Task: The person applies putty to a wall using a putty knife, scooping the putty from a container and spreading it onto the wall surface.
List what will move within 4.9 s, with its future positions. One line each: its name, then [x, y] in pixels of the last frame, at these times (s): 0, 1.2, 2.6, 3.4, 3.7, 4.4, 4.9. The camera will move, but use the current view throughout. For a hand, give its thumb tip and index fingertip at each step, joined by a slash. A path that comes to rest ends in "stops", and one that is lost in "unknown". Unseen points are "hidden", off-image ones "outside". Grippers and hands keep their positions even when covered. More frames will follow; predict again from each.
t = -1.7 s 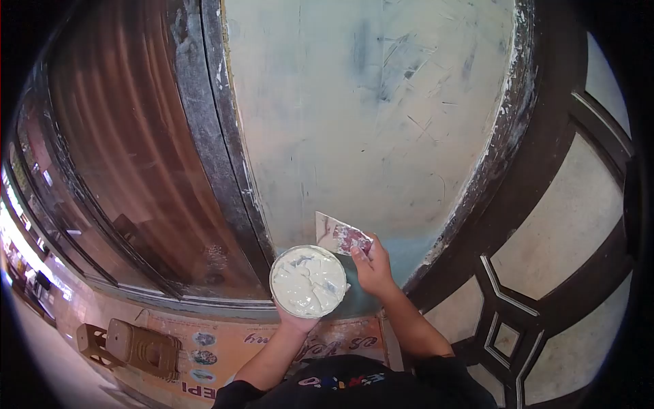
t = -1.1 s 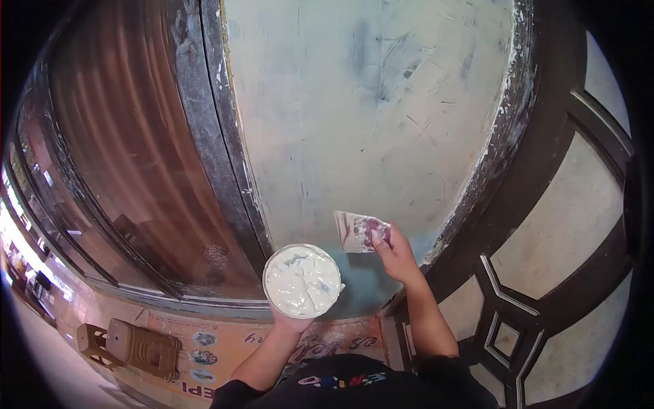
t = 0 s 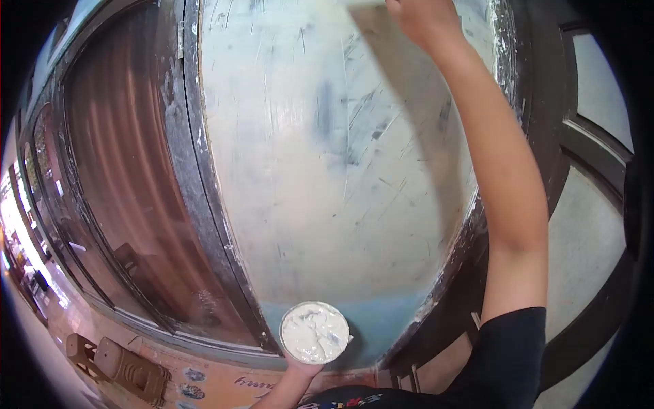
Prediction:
round tub of white putty: [315, 333] [318, 360] [290, 382] [284, 380] [290, 368] [329, 327] [339, 329]
red putty knife: hidden [364, 71] [351, 296] [347, 338] [352, 322] [360, 293] [400, 165]
left hand: [288, 322]/[312, 308] [296, 346]/[321, 339] [269, 368]/[293, 363] [261, 368]/[284, 360] [265, 355]/[290, 347] [304, 314]/[328, 301] [311, 321]/[336, 304]
right hand: outside [374, 106]/[363, 87] [351, 309]/[347, 300] [352, 345]/[351, 336] [360, 328]/[358, 319] [375, 301]/[373, 292] [456, 19]/[456, 6]

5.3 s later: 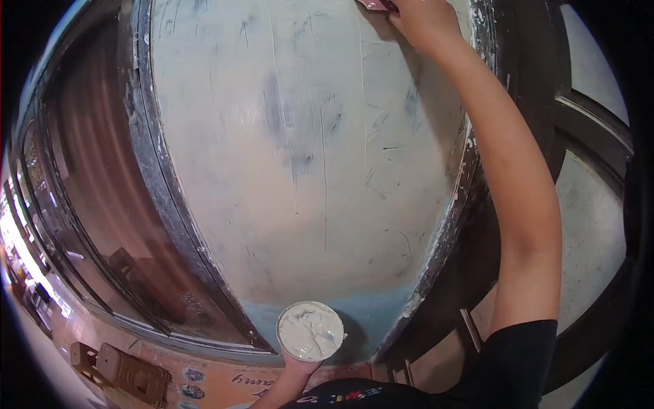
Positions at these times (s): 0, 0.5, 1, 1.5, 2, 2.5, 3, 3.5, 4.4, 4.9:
round tub of white putty: [310, 331] [308, 349] [297, 364] [290, 370] [294, 373] [304, 360] [321, 344] [327, 351] [306, 381] [300, 383]
red putty knife: [375, 4] [384, 82] [386, 188] [370, 293] [371, 312] [441, 138] [437, 5] [433, 144] [397, 288] [380, 319]
left hand: [284, 322]/[308, 308] [283, 335]/[308, 325] [276, 354]/[302, 344] [267, 357]/[292, 349] [272, 361]/[296, 352] [280, 347]/[305, 338] [295, 335]/[317, 322] [304, 341]/[330, 330] [285, 370]/[307, 361] [274, 371]/[300, 362]
right hand: [390, 5]/[386, 3] [399, 113]/[391, 102] [388, 216]/[384, 202] [369, 308]/[367, 299] [372, 330]/[371, 323] [456, 157]/[452, 144] [453, 26]/[446, 12] [439, 177]/[439, 159] [396, 306]/[396, 295] [388, 328]/[387, 320]

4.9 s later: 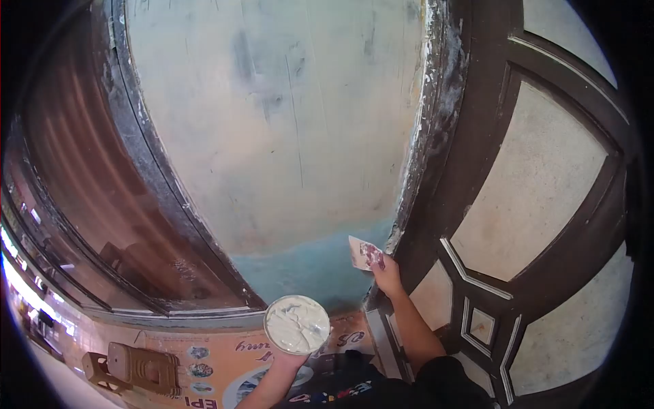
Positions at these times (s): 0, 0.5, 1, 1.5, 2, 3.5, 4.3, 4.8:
round tub of white putty: [297, 325] [299, 310] [301, 307] [297, 309] [290, 314] [297, 269] [285, 275] [289, 291]
red putty knife: [365, 255] [339, 254] [326, 260] [322, 277] [330, 272] [367, 2] [308, 18] [328, 154]
left hand: [271, 317]/[293, 303] [274, 302]/[300, 285] [273, 302]/[298, 284] [270, 300]/[294, 283] [264, 304]/[289, 288] [268, 266]/[287, 245] [261, 267]/[283, 251] [264, 281]/[288, 269]
right hand: [374, 263]/[371, 255] [351, 269]/[346, 257] [338, 276]/[337, 271] [345, 288]/[335, 276] [344, 281]/[343, 272] [385, 16]/[384, 8] [324, 40]/[318, 36] [332, 178]/[325, 164]

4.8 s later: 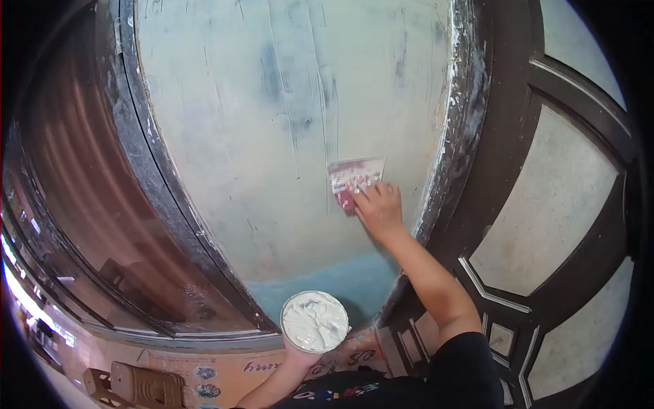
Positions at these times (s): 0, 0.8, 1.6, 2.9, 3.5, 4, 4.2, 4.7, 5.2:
round tub of white putty: [315, 321] [310, 338] [294, 334] [305, 335] [301, 353] [300, 358] [300, 360] [304, 335] [330, 304]
red putty knife: [355, 179] [355, 263] [341, 40] [312, 102] [336, 239] [336, 272] [339, 299] [340, 264] [367, 241]
left hand: [288, 311]/[313, 298] [284, 331]/[307, 316] [264, 327]/[286, 309] [279, 325]/[305, 312] [275, 345]/[298, 331] unknown
right hand: [358, 204]/[352, 190] [357, 279]/[354, 271] [367, 59]/[352, 40] [322, 129]/[313, 121] [337, 255]/[332, 247] [340, 287]/[336, 280] [349, 304]/[347, 298] [354, 270]/[351, 263] [383, 249]/[383, 235]

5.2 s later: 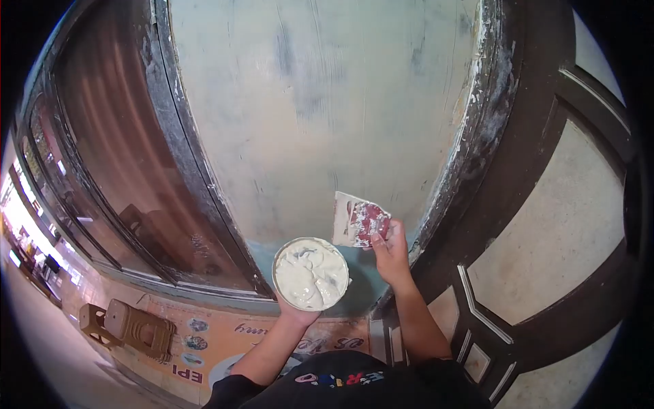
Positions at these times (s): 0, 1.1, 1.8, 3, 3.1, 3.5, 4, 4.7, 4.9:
round tub of white putty: [311, 274] [301, 255] [277, 247] [264, 258] [262, 258] [264, 261] [271, 262] [269, 274] [269, 276]
red putty knife: [360, 221] [321, 232] [320, 184] hidden hidden outside outside [294, 20] [304, 54]
left hand: [282, 265]/[310, 249] [279, 246]/[300, 228] [251, 238]/[273, 221] [239, 249]/[260, 234] [237, 249]/[256, 233] [238, 253]/[259, 238] [246, 253]/[267, 239] [246, 262]/[268, 250] [247, 263]/[270, 251]
right hand: [374, 233]/[378, 219] [338, 229]/[338, 210] [330, 198]/[333, 185] outside outside outside outside [314, 39]/[305, 37] [320, 77]/[311, 72]

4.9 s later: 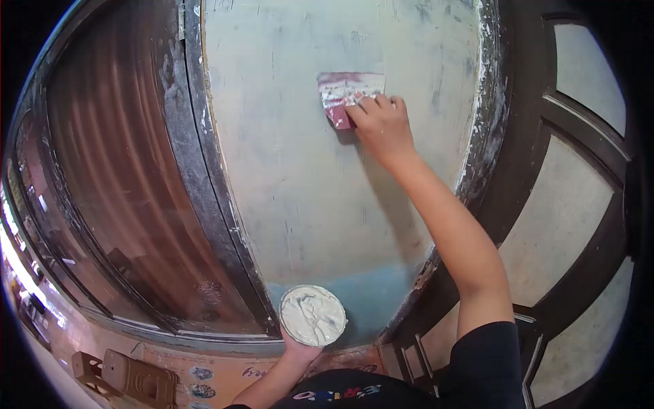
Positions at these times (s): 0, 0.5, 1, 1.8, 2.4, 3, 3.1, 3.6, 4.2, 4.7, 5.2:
round tub of white putty: [313, 315] [316, 321] [311, 328] [308, 320] [318, 306] [312, 295] [313, 292] [310, 295] stops
red putty knife: [348, 94] [348, 185] [346, 274] [353, 271] [323, 288] [336, 254] [345, 227] [348, 14] [345, 26] [338, 1] outside
left hand: [287, 305]/[309, 290] [291, 312]/[315, 297] [284, 317]/[309, 303] [280, 312]/[302, 295] [289, 300]/[309, 281] [284, 288]/[304, 267] [286, 286]/[306, 267] [281, 289]/[303, 271] [279, 290]/[298, 273] stops
right hand: [363, 118]/[355, 112] [356, 209]/[350, 201] [351, 286]/[347, 282] [365, 269]/[364, 251] [338, 284]/[328, 265] [351, 252]/[345, 235] [363, 228]/[358, 213] [383, 19]/[369, 3] [377, 25]/[361, 17] outside outside

